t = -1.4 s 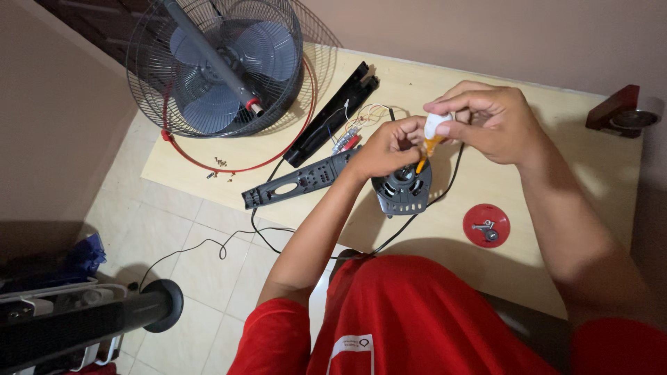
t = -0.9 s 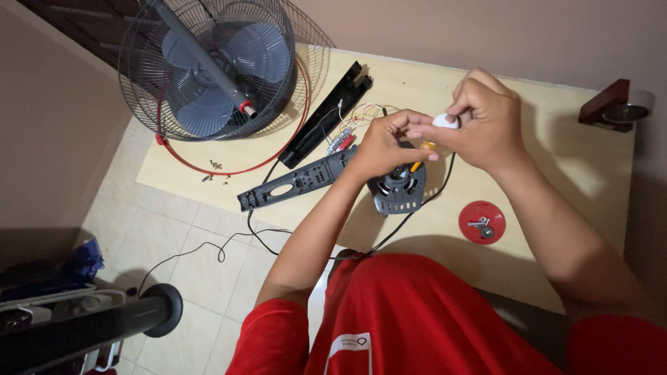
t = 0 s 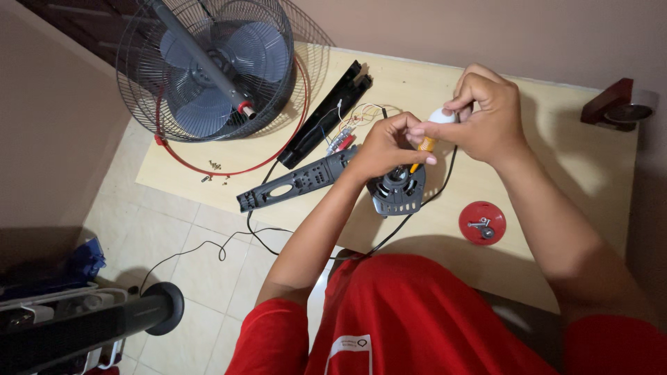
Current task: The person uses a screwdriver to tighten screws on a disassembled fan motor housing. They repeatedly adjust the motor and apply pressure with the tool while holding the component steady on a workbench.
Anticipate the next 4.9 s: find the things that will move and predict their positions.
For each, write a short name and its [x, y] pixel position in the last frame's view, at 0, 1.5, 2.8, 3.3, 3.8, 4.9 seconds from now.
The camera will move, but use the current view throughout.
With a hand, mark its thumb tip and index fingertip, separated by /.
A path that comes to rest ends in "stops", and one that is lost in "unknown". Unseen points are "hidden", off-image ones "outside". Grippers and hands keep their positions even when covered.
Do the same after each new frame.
orange and white screwdriver: [428, 143] [423, 141] [433, 146] [433, 146] [429, 145] [416, 147]
left hand: [431, 161]/[425, 139] [420, 153]/[425, 134] [391, 206]/[411, 167] [398, 219]/[404, 165] [403, 217]/[401, 163] [402, 215]/[401, 163]
right hand: [419, 123]/[459, 111] [436, 137]/[426, 113] [425, 131]/[461, 120] [427, 131]/[461, 120] [424, 132]/[444, 119] [403, 130]/[427, 122]

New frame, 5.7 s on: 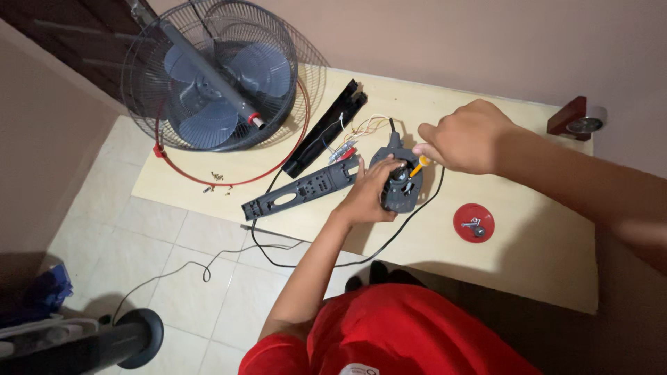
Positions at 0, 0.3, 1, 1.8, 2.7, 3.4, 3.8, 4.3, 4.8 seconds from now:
orange and white screwdriver: [424, 159] [425, 156] [425, 155] [422, 157] [418, 160] [414, 165] [408, 173] [413, 169] [421, 164]
left hand: [396, 217]/[405, 163] [417, 208]/[397, 161] [407, 211]/[396, 163] [410, 218]/[397, 165] [411, 218]/[395, 168] [410, 221]/[395, 172] stops
right hand: [422, 152]/[441, 142] [444, 156]/[435, 142] [436, 153]/[430, 136] [440, 155]/[422, 141] [424, 156]/[414, 146] [428, 170]/[417, 157] [417, 173]/[431, 154] [420, 164]/[431, 142] [435, 167]/[450, 147]

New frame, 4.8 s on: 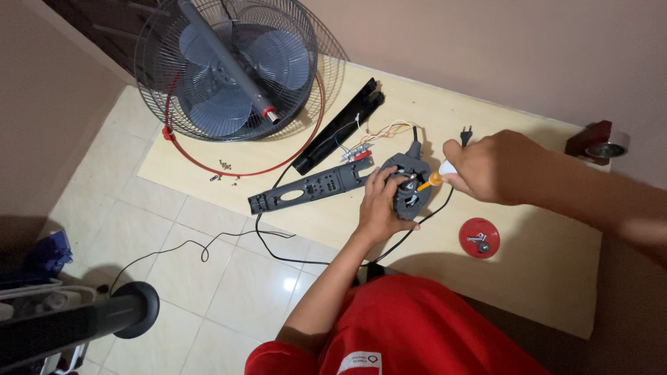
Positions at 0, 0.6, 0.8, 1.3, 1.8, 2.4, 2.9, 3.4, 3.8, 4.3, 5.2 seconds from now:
right hand: [451, 183]/[469, 164] [450, 180]/[444, 169] [440, 178]/[444, 151] [437, 178]/[447, 161] [432, 180]/[437, 164] [446, 179]/[438, 158] [443, 174]/[440, 152] [447, 175]/[452, 152] [438, 176]/[465, 158] [443, 175]/[473, 159] [445, 180]/[453, 157]

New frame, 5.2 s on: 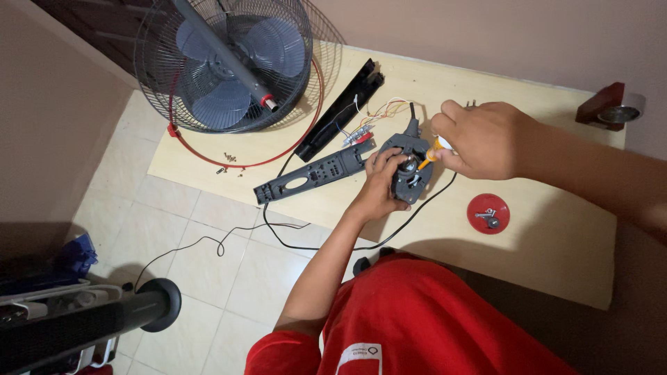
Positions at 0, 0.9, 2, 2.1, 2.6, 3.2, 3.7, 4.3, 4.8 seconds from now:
left hand: [408, 213]/[407, 159] [407, 210]/[405, 155] [409, 157]/[406, 150] stops
right hand: [441, 157]/[448, 133] [432, 144]/[443, 128] [439, 137]/[432, 116] [430, 136]/[435, 112] [439, 131]/[435, 112] [424, 137]/[425, 115] [435, 139]/[428, 120] [438, 130]/[446, 114] [437, 130]/[439, 109]

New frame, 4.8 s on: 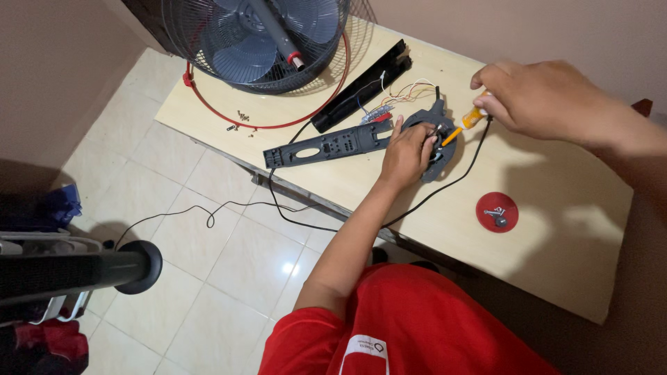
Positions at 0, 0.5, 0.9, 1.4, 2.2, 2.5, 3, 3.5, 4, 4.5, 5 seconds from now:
right hand: [477, 101]/[480, 83] [475, 105]/[477, 84] [488, 109]/[478, 89] [494, 109]/[483, 86] [479, 110]/[496, 92] [472, 114]/[475, 90] [473, 102]/[498, 83] [473, 107]/[496, 87] [474, 114]/[490, 91] [480, 110]/[481, 91] [483, 111]/[484, 93]

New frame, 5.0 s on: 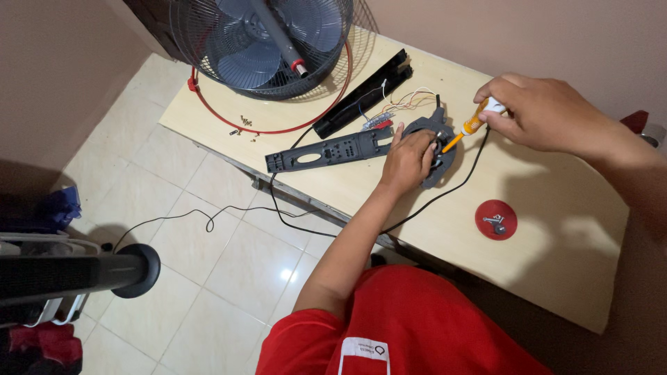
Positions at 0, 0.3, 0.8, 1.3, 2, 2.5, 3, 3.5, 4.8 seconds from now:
orange and white screwdriver: [475, 122] [476, 122] [474, 123] [469, 128] [476, 130] [470, 133] [475, 127] [473, 128] [483, 136]
gray fan motor housing: [435, 152] [434, 152] [434, 152] [433, 153] [431, 169] [431, 169] [431, 169] [431, 169] [438, 171]
left hand: [432, 145]/[432, 140] [431, 146]/[432, 139] [431, 146]/[431, 141] [431, 146]/[431, 141] [473, 138]/[479, 112] [468, 153]/[476, 117] [464, 142]/[480, 114] [462, 145]/[469, 138] [433, 189]/[431, 133]
right hand: [483, 117]/[484, 100] [484, 116]/[485, 99] [483, 118]/[485, 100] [473, 121]/[486, 99] [488, 113]/[497, 95] [469, 124]/[484, 111] [493, 118]/[493, 99] [475, 125]/[480, 100] [484, 133]/[486, 115]

